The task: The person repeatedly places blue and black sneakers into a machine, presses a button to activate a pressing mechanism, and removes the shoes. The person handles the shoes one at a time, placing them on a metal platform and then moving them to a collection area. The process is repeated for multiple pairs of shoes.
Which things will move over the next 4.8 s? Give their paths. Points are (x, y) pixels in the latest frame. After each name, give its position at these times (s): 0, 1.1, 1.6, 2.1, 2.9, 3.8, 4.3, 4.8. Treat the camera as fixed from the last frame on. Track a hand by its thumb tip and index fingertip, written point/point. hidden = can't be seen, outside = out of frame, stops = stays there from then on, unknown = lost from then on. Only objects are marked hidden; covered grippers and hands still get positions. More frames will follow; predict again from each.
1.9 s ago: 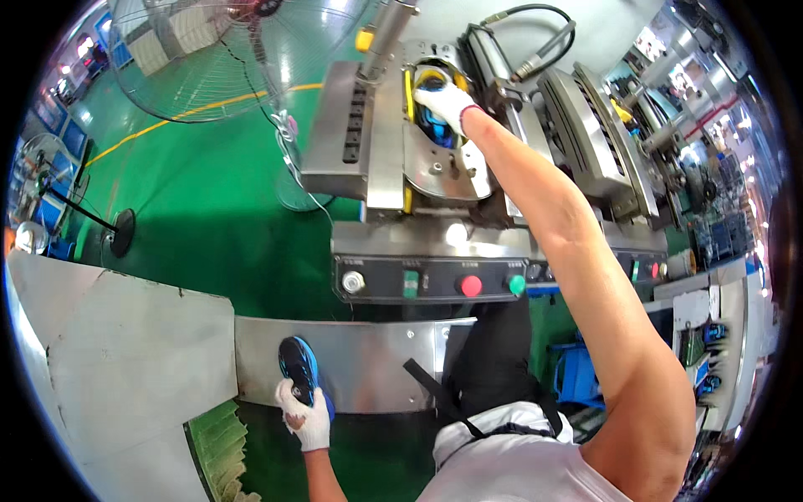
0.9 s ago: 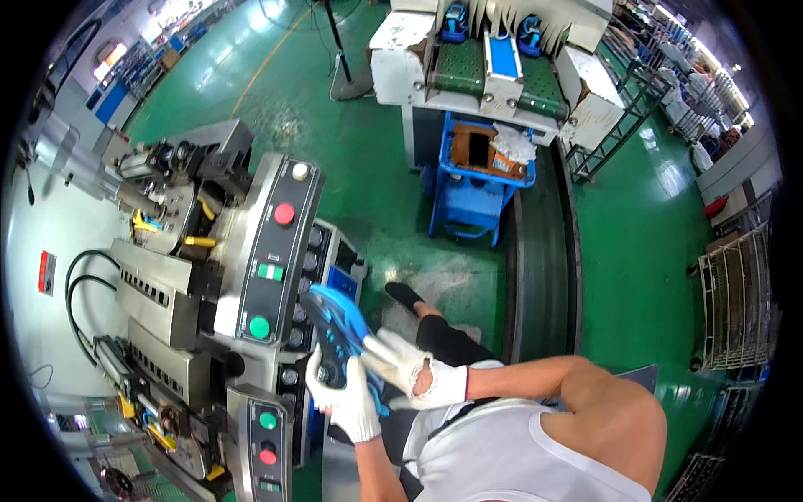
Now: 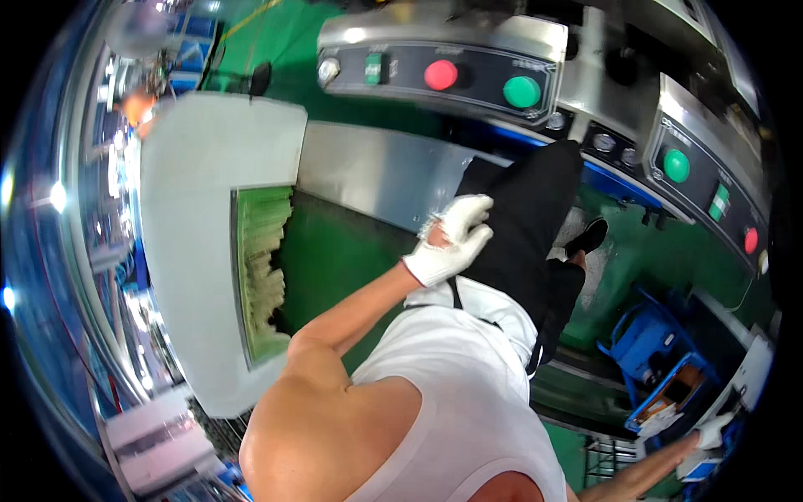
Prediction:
left hand: (485, 231)/(487, 203) (313, 216)/(305, 220) (415, 198)/(423, 192) (551, 200)/(556, 192) (554, 182)/(558, 175) (561, 196)/(566, 183) (572, 217)/(579, 208) (555, 181)/(561, 169)

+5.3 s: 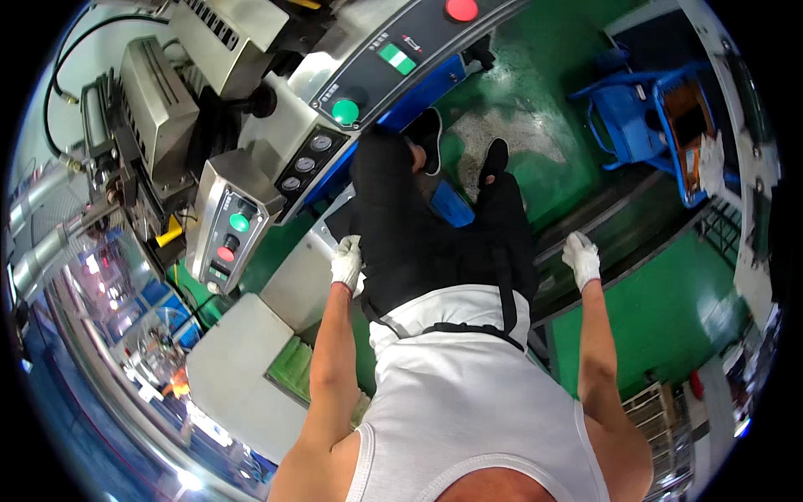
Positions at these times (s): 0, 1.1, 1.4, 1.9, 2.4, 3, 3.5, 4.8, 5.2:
black thermos bottle: hidden hidden (647, 115) (647, 115) (656, 118) (633, 114) (538, 159) (282, 303) (288, 304)
round steel bottle cap: hidden hidden hidden (682, 128) (670, 125) (655, 122) (577, 141) (275, 305) (290, 298)
left hand: (358, 236)/(363, 238) (401, 252)/(377, 244) (381, 273)/(360, 272) (336, 310)/(320, 308) (344, 303)/(325, 299) (350, 297)/(332, 298) (429, 307)/(405, 304) (495, 349)/(485, 362) (293, 343)/(268, 341)
right hand: (571, 235)/(571, 233) (626, 173)/(628, 167) (600, 159)/(606, 157) (659, 145)/(664, 156) (669, 149)/(677, 149) (656, 138)/(658, 143) (590, 169)/(593, 176) (283, 297)/(292, 295) (308, 292)/(286, 275)

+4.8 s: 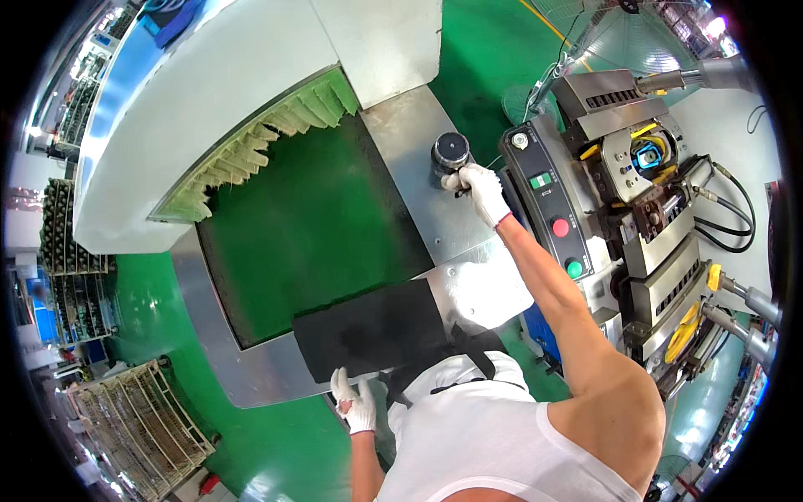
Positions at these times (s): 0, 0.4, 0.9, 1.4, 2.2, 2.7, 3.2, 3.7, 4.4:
round steel bottle cap: (450, 148) (442, 161) hidden hidden (447, 152) (450, 147) (449, 147) (375, 26) outside
left hand: (361, 382)/(342, 370) (437, 199)/(451, 161) (452, 167)/(463, 155) (469, 167)/(459, 130) (448, 167)/(442, 144) (460, 169)/(448, 139) (442, 162)/(451, 133) (399, 35)/(361, 13) outside
right hand: (462, 171)/(462, 185) (452, 199)/(469, 169) (427, 188)/(450, 145) (433, 181)/(449, 144) (425, 181)/(441, 145) (427, 182)/(444, 145) (425, 185)/(438, 148) (430, 185)/(447, 148) (429, 197)/(444, 159)

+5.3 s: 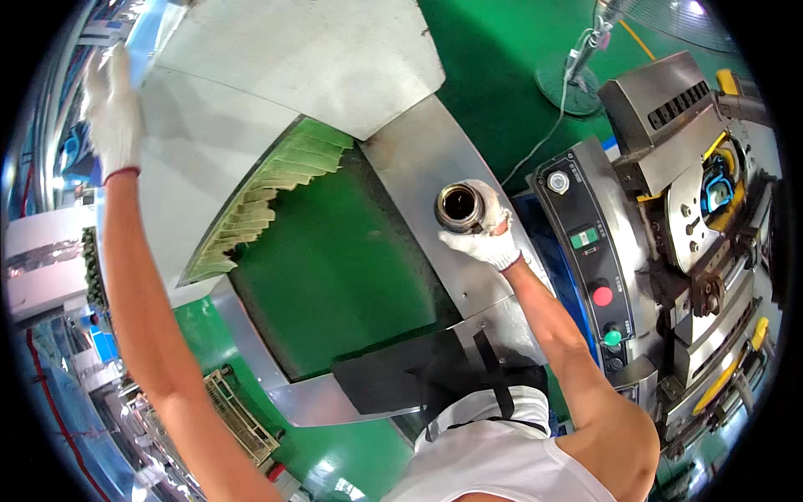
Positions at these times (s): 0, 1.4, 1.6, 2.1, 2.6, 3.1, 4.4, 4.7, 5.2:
black thermos bottle: (460, 208) outside outside outside outside outside (442, 131) (433, 129) (432, 133)
left hand: (129, 59)/(104, 52) (143, 70)/(121, 70) (142, 70)/(121, 71) (143, 67)/(123, 67) (143, 66)/(123, 65) (143, 66)/(123, 66) (134, 78)/(120, 74) (127, 83)/(115, 72) (121, 85)/(109, 80)

